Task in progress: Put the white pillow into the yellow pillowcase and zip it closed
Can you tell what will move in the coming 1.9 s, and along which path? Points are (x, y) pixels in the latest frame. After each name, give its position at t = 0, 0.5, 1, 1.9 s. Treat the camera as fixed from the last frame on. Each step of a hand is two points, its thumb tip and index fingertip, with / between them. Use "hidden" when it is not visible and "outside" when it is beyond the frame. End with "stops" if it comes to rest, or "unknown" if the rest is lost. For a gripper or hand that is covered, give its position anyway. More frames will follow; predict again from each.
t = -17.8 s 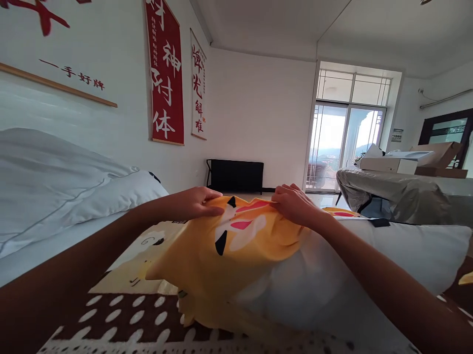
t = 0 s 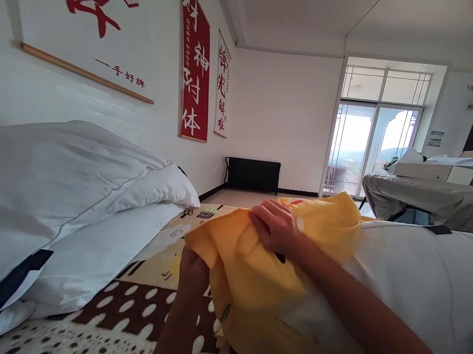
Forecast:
white pillow: (377, 280) (382, 286) (372, 288) (362, 282)
yellow cartoon pillowcase: (266, 270) (260, 279) (265, 276) (262, 258)
left hand: (219, 243)/(212, 246) (210, 233)/(202, 247) (204, 229)/(209, 233) (213, 226)/(233, 224)
right hand: (253, 215)/(253, 224) (256, 217)/(247, 208) (230, 226)/(231, 236) (255, 199)/(243, 202)

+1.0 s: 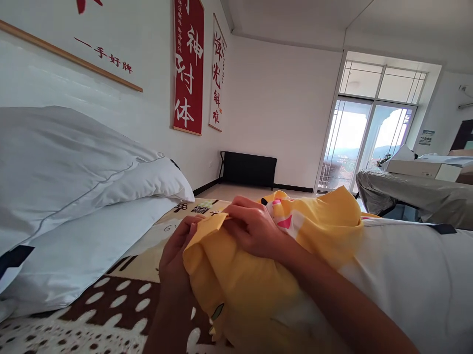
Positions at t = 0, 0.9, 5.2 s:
white pillow: (370, 280) (358, 275) (399, 294)
yellow cartoon pillowcase: (262, 270) (259, 253) (265, 247)
left hand: (199, 223)/(204, 227) (208, 220)/(229, 218) unknown
right hand: (226, 220)/(227, 230) (252, 193)/(240, 196) (368, 226)/(358, 218)

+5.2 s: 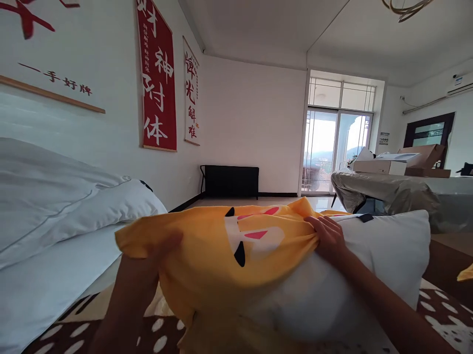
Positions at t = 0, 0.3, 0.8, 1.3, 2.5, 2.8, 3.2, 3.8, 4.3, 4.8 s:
white pillow: (333, 280) (331, 278) (340, 283) (344, 288) (350, 283) (343, 283) (340, 278) (329, 264) (331, 262) (326, 264)
yellow cartoon pillowcase: (225, 261) (235, 258) (242, 265) (237, 260) (238, 262) (238, 262) (244, 266) (251, 278) (261, 276) (259, 276)
right hand: (313, 227)/(304, 222) (326, 215)/(317, 214) (323, 224)/(316, 219) (343, 204)/(336, 199) (307, 248)/(307, 254) (302, 253)/(304, 258) (305, 239)/(303, 245) (310, 304)/(315, 312) (307, 285)/(303, 284) (320, 320)/(309, 295)

